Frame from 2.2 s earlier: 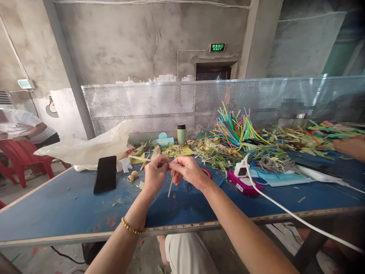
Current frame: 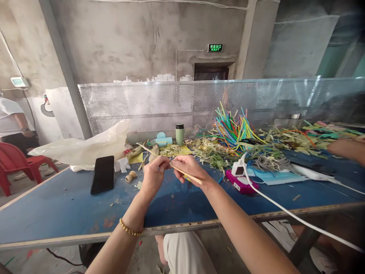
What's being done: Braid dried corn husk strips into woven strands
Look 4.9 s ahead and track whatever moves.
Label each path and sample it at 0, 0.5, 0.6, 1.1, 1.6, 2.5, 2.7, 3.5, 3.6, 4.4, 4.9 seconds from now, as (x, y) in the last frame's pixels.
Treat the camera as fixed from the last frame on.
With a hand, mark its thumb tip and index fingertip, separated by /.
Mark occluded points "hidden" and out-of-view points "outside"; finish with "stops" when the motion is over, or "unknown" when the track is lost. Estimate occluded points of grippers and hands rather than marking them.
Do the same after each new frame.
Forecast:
right hand: (171, 162)/(174, 170) (168, 164)/(168, 167) (168, 164)/(168, 167) (170, 174)/(167, 169) (169, 167)/(170, 171) (168, 168)/(171, 173) (166, 168)/(170, 173) (173, 170)/(172, 170) (172, 169)/(172, 170) (171, 166)/(176, 173) (173, 169)/(175, 170)

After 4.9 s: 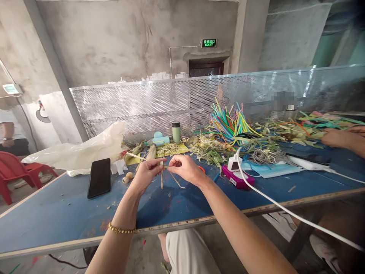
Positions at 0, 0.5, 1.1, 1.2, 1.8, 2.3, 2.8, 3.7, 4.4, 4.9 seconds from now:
left hand: (167, 166)/(168, 160) (166, 165)/(167, 161) (166, 162)/(166, 159) (166, 162)/(167, 159) (162, 169)/(166, 165) (164, 165)/(162, 154) (162, 160)/(155, 160) (166, 164)/(166, 165) (163, 163)/(162, 160) (163, 162)/(162, 161)

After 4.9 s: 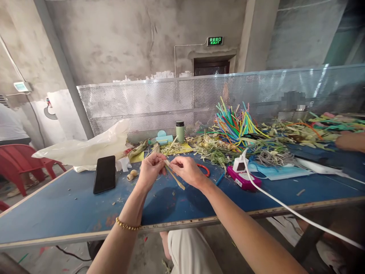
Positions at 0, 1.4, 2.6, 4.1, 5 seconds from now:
dried corn husk strand: (167, 163) (168, 162) (159, 157) (165, 159) (168, 158)
left hand: (168, 161)/(166, 160) (168, 160)/(164, 158) (153, 154)/(148, 155) (166, 162)/(164, 157) (168, 167)/(169, 160)
right hand: (170, 165)/(172, 170) (169, 165)/(172, 170) (172, 159)/(171, 161) (169, 165)/(167, 163) (171, 159)/(169, 160)

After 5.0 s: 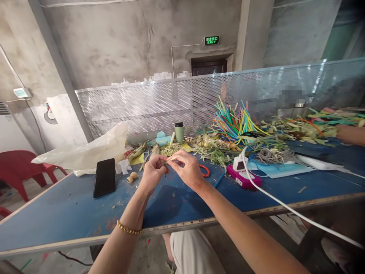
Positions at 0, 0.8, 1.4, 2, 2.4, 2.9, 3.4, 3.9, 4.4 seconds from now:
left hand: (167, 169)/(168, 161) (169, 166)/(168, 159) (168, 165)/(167, 156) (173, 165)/(171, 159) (173, 163)/(171, 160) (174, 165)/(170, 153) (174, 166)/(173, 167) (174, 167)/(173, 172) (169, 163)/(171, 169)

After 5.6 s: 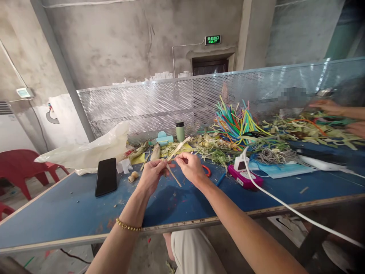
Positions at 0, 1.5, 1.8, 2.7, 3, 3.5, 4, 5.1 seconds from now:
dried corn husk strand: (168, 161) (167, 164) (168, 168) (167, 168) (167, 169) (169, 167) (167, 167) (169, 165)
left hand: (171, 160)/(171, 168) (169, 164)/(170, 168) (170, 168)/(170, 172) (170, 168)/(167, 173) (170, 167)/(168, 172) (173, 168)/(172, 174) (170, 168)/(169, 174) (170, 162)/(168, 172)
right hand: (176, 159)/(175, 163) (173, 161)/(168, 163) (170, 166)/(168, 169) (171, 168)/(170, 172) (173, 167)/(169, 171) (173, 165)/(173, 169) (170, 168)/(170, 172) (168, 168)/(172, 168)

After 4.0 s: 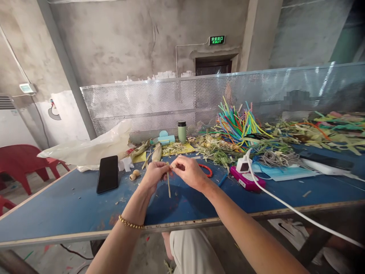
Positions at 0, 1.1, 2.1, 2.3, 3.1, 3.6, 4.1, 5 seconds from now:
left hand: (173, 168)/(172, 174) (173, 161)/(170, 171) (174, 163)/(174, 169) (175, 163)/(174, 168) (176, 163)/(176, 167) (176, 162)/(176, 166) (176, 162)/(175, 169) (175, 162)/(172, 169)

